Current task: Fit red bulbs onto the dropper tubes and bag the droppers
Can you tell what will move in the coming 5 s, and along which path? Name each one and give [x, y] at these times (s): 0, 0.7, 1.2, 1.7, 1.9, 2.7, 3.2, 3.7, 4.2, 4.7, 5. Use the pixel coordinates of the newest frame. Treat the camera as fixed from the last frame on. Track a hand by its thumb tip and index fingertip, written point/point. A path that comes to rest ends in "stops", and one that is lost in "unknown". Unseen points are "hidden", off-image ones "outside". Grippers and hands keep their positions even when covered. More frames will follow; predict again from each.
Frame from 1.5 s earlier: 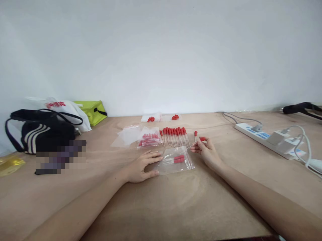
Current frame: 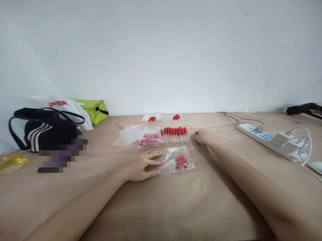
red-bulb dropper: [195, 140] [193, 144] [177, 155] hidden hidden hidden hidden hidden hidden hidden hidden
red-bulb dropper: hidden hidden hidden hidden [188, 137] [195, 137] [206, 144] [186, 150] [174, 156] hidden hidden
left hand: [159, 174]/[166, 163] [159, 174]/[165, 158] [159, 173]/[165, 154] [159, 173]/[166, 160] unknown

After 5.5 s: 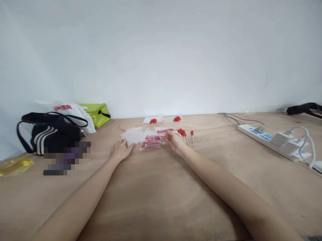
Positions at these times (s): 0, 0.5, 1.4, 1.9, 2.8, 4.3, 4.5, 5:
clear zip bag: [162, 133] [154, 134] stops
clear zip bag: [132, 137] [133, 137] [179, 161] [179, 161] [179, 161] [181, 159] stops
red-bulb dropper: [192, 137] [192, 137] [204, 134] [203, 145] [186, 155] [182, 161] stops
left hand: [133, 143]/[127, 140] [124, 139]/[126, 140] [166, 173]/[170, 161] [164, 169]/[170, 161] [164, 169]/[171, 159] [166, 173]/[174, 163] [166, 173]/[172, 161] [165, 174]/[172, 163]
right hand: [167, 130]/[169, 131] [173, 133]/[175, 137] [201, 132]/[203, 132] [201, 141]/[207, 136] [191, 154]/[195, 151] [190, 150]/[189, 152] [188, 139]/[190, 141] [189, 137]/[190, 137]

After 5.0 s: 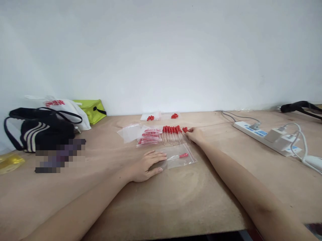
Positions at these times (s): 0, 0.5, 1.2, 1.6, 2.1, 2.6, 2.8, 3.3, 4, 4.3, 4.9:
red-bulb dropper: [188, 135] [194, 135] [185, 148] [177, 156] hidden hidden hidden hidden hidden hidden hidden
red-bulb dropper: hidden [187, 134] [187, 134] [187, 134] [186, 134] [199, 140] [201, 139] [205, 137] [178, 154] hidden hidden
left hand: [162, 170]/[168, 160] [162, 170]/[168, 160] [162, 169]/[171, 164] [162, 169]/[171, 164] [162, 172]/[171, 169] stops
right hand: [186, 134]/[187, 134] [191, 132]/[192, 129] [189, 146]/[191, 144] [184, 151]/[188, 157] [183, 132]/[187, 130] [195, 135]/[196, 135] [201, 136]/[201, 136] [205, 132]/[206, 134] [185, 150]/[185, 152] [186, 146]/[190, 153] [187, 135]/[186, 133]

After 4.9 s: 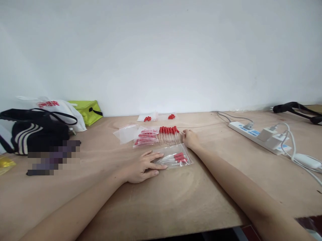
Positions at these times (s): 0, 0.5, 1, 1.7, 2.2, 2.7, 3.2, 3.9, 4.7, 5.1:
red-bulb dropper: [181, 135] [186, 134] [190, 130] [192, 140] [179, 148] [173, 154] hidden hidden hidden hidden
red-bulb dropper: hidden [178, 135] [178, 135] [178, 135] [178, 135] [178, 135] [178, 135] [179, 136] [194, 133] [196, 139]
right hand: [183, 135]/[183, 133] [188, 135]/[189, 133] [190, 130]/[187, 130] [192, 137]/[197, 134] [182, 147]/[183, 144] [180, 150]/[179, 151] [184, 146]/[182, 146] [177, 136]/[179, 138] [189, 135]/[195, 132] [189, 141]/[195, 136]

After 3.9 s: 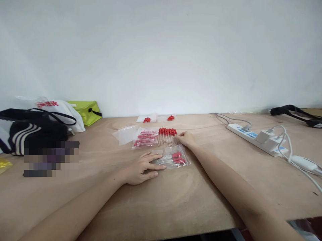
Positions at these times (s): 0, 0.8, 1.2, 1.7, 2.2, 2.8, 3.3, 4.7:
red-bulb dropper: [179, 137] [194, 135] [196, 141] [192, 145] [191, 144] [190, 144] [192, 143] [184, 148]
left hand: [157, 174]/[166, 169] [157, 175]/[166, 169] [157, 174]/[166, 170] [157, 174]/[166, 159] [157, 174]/[166, 163] [157, 174]/[166, 164] unknown
right hand: [176, 137]/[178, 140] [189, 137]/[194, 134] [189, 143]/[195, 138] [192, 138]/[194, 138] [192, 139]/[196, 139] [191, 140]/[195, 139] [193, 139]/[195, 139] [182, 147]/[185, 146]

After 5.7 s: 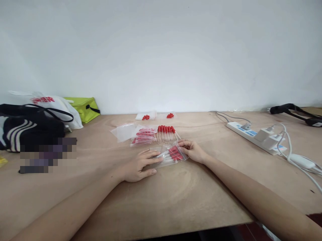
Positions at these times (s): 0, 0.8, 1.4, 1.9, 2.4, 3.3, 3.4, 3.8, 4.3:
right hand: [177, 149]/[177, 148] [174, 148]/[175, 153] [174, 150]/[179, 155] [176, 149]/[180, 154] [179, 141]/[179, 145] [176, 148]/[176, 146] [175, 149]/[175, 149] [178, 149]/[179, 140] [180, 148]/[177, 143]

